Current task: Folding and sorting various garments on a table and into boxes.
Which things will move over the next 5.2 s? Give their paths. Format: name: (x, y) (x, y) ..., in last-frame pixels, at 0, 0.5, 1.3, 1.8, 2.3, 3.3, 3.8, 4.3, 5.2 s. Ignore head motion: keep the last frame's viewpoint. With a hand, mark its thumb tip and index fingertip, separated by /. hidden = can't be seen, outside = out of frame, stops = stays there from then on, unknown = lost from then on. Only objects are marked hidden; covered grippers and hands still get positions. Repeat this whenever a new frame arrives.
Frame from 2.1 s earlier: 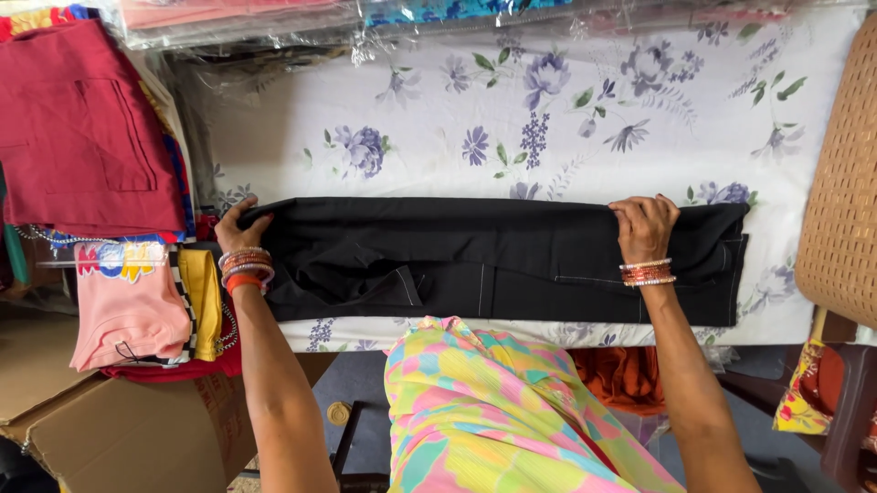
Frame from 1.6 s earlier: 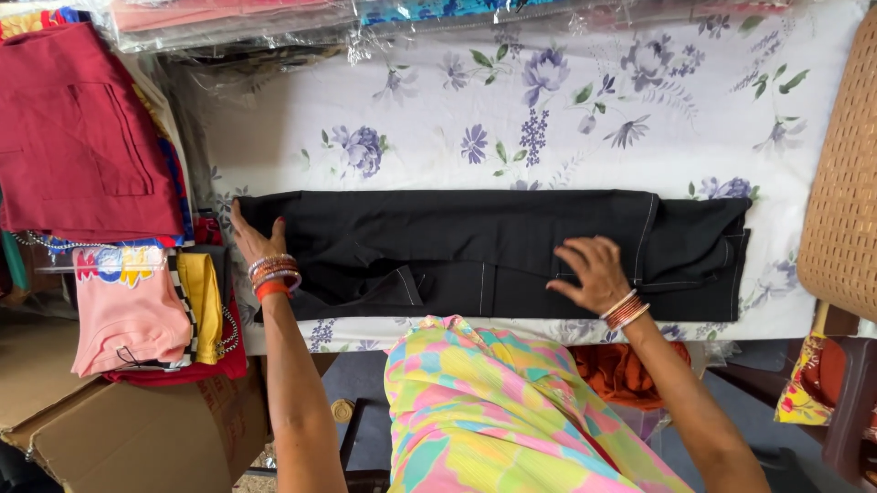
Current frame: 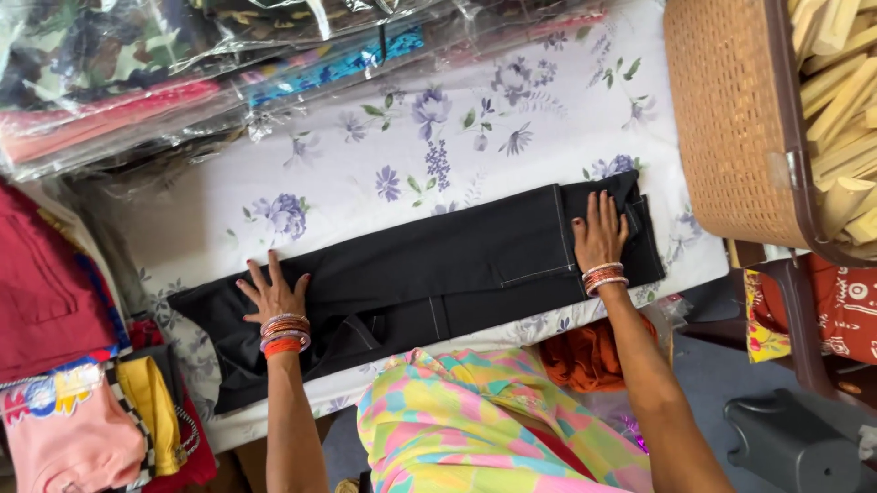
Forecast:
black trousers with white stitching: (425, 278) (420, 280) (422, 281) (413, 282) (414, 280) (400, 260) (402, 252) (394, 259) (398, 263)
left hand: (309, 277)/(272, 252) (308, 281)/(268, 254) (309, 281)/(269, 253) (309, 277)/(269, 249) (308, 273)/(269, 247) (177, 294)/(142, 296) (174, 271)/(154, 260) (166, 273)/(128, 272) (232, 234)/(171, 234)
right hand: (574, 219)/(591, 191) (628, 176)/(636, 178) (625, 203)/(637, 186) (646, 229)/(661, 229) (641, 221)/(660, 220) (524, 221)/(533, 195) (515, 222)/(525, 194) (516, 226)/(519, 194) (477, 189)/(503, 151)

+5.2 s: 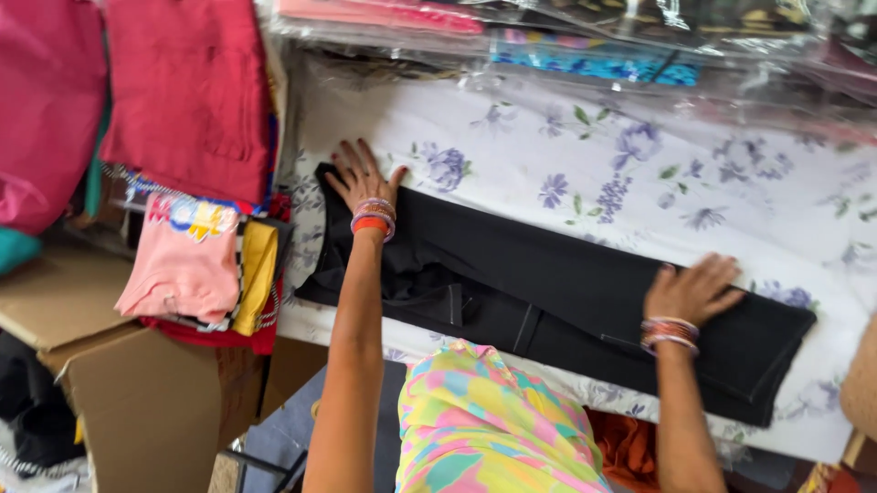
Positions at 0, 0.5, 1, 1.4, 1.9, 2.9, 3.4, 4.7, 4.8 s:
black trousers with white stitching: (541, 288) (550, 303) (555, 305) (552, 267) (526, 260) (541, 261) (549, 274) (566, 275) (566, 278)
left hand: (413, 171)/(366, 141) (465, 196)/(438, 161) (419, 165)/(382, 137) (533, 215)/(497, 180) (396, 137)/(360, 107) (350, 163)/(347, 157) (345, 157)/(350, 169) (370, 182)/(356, 165) (381, 192)/(368, 182)
right hand: (654, 268)/(707, 251) (590, 279)/(614, 249) (770, 303)/(833, 300) (660, 254)/(703, 241) (670, 224)/(722, 198) (462, 278)/(475, 263) (439, 307)/(439, 294) (530, 264)/(557, 229) (530, 262)/(558, 228)

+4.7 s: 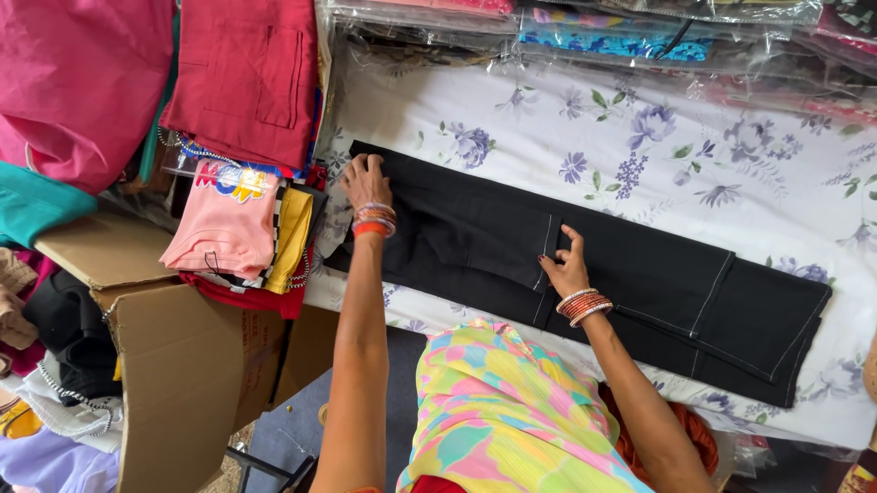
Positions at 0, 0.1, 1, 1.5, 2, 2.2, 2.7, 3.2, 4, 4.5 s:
black trousers with white stitching: (575, 267) (576, 268) (573, 266) (570, 267) (572, 268) (572, 268) (571, 270) (568, 268) (570, 293) (575, 281)
left hand: (390, 180)/(379, 163) (401, 187)/(390, 176) (441, 270)/(439, 269) (431, 245)/(419, 237) (430, 230)/(416, 228) (426, 225)/(420, 228) (413, 236)/(407, 230) (424, 200)/(403, 171) (431, 185)/(416, 157) (427, 177)/(412, 149)
right hand: (541, 258)/(566, 225) (541, 256)/(567, 224) (541, 244)/(544, 220) (541, 235)/(555, 206) (541, 235)/(554, 206) (540, 234)/(552, 205) (538, 235)/(551, 207) (545, 244)/(556, 214) (505, 253)/(525, 217) (707, 299)/(748, 279)

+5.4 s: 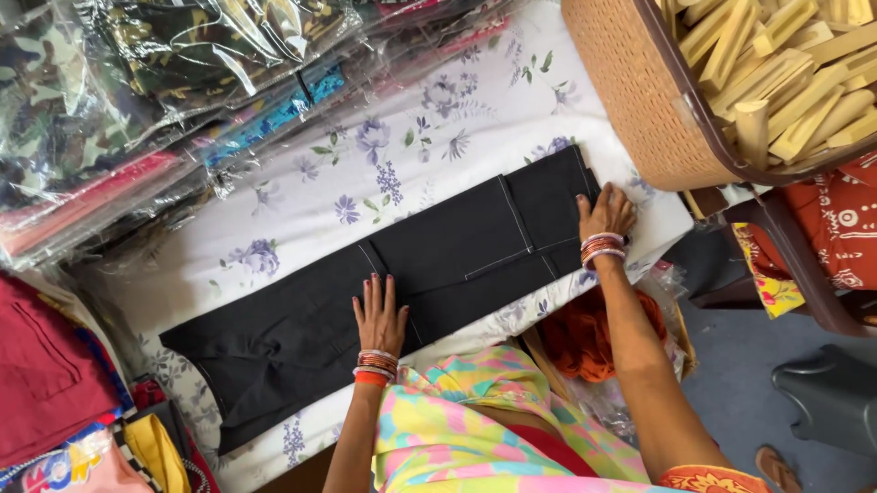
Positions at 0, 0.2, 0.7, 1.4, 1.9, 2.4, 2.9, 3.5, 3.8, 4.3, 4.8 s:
black trousers with white stitching: (404, 285) (405, 282) (402, 279) (373, 298) (366, 296) stops
right hand: (579, 194)/(610, 179) (575, 194)/(603, 181) (572, 189)/(592, 185) (504, 232)/(512, 203) (483, 240)/(489, 212) (475, 257)/(472, 244) (474, 216)/(471, 183) (443, 292)/(434, 259) (468, 340)/(451, 308) (501, 267)/(509, 230) (497, 237)/(512, 204)

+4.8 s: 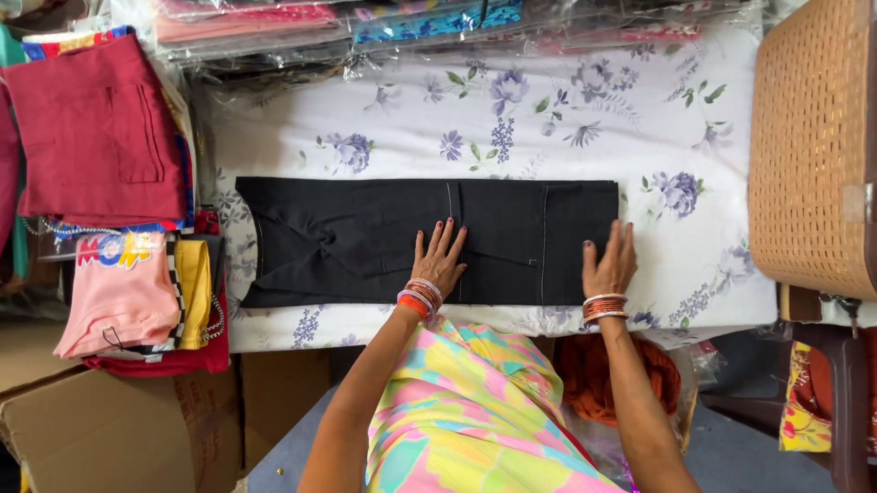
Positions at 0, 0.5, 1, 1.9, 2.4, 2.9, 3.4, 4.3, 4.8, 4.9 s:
black trousers with white stitching: (434, 242) (427, 242) (424, 246) (368, 232) (350, 213) (339, 212) (336, 217) (437, 229) (475, 233) (475, 233)
left hand: (466, 264)/(463, 227) (454, 260)/(447, 236) (435, 251)/(431, 232) (389, 236)/(401, 219) (319, 221)/(358, 212) (263, 236)/(278, 227) (294, 262)/(272, 248) (381, 271)/(361, 265) (411, 244)/(386, 234) (409, 228)/(387, 221)
right hand: (586, 243)/(618, 219) (586, 243)/(610, 234) (579, 243)/(600, 233) (458, 225)/(474, 186) (351, 228)/(356, 183) (300, 230)/(295, 187) (332, 210)/(326, 183) (488, 221)/(521, 177) (552, 258)/(572, 230) (540, 260)/(555, 231)

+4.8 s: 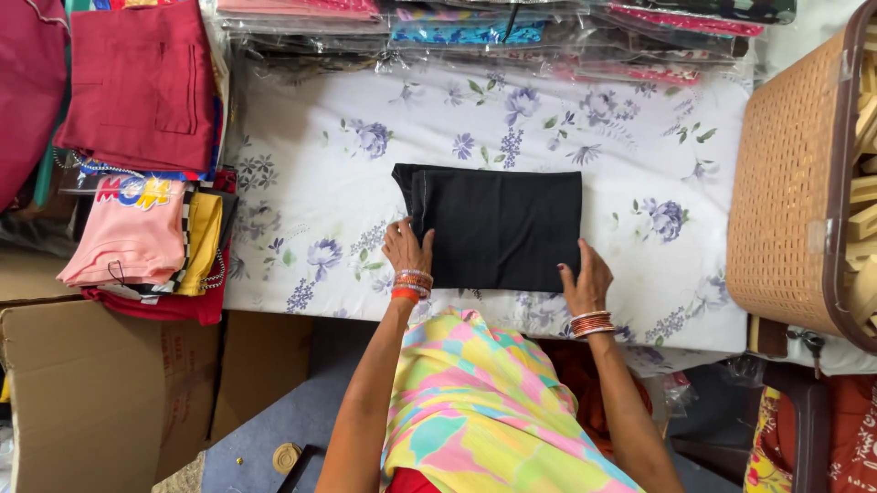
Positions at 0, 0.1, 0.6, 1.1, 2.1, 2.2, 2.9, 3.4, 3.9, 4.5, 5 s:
left hand: (431, 231)/(409, 217) (431, 215)/(412, 206) (422, 189)/(416, 194) (426, 187)/(406, 193) (464, 230)/(457, 199) (482, 254)/(475, 218) (480, 209)/(466, 183) (437, 167)/(434, 169) (489, 191)/(483, 163) (461, 190)/(458, 163) (446, 269)/(443, 239)
right hand: (561, 263)/(584, 238) (550, 263)/(569, 237) (533, 251)/(548, 224) (530, 250)/(541, 223) (507, 270)/(516, 237) (500, 272)/(508, 238) (578, 233)/(582, 212) (585, 179)/(592, 180) (550, 190)/(566, 164) (559, 186)/(582, 158) (563, 284)/(573, 255)

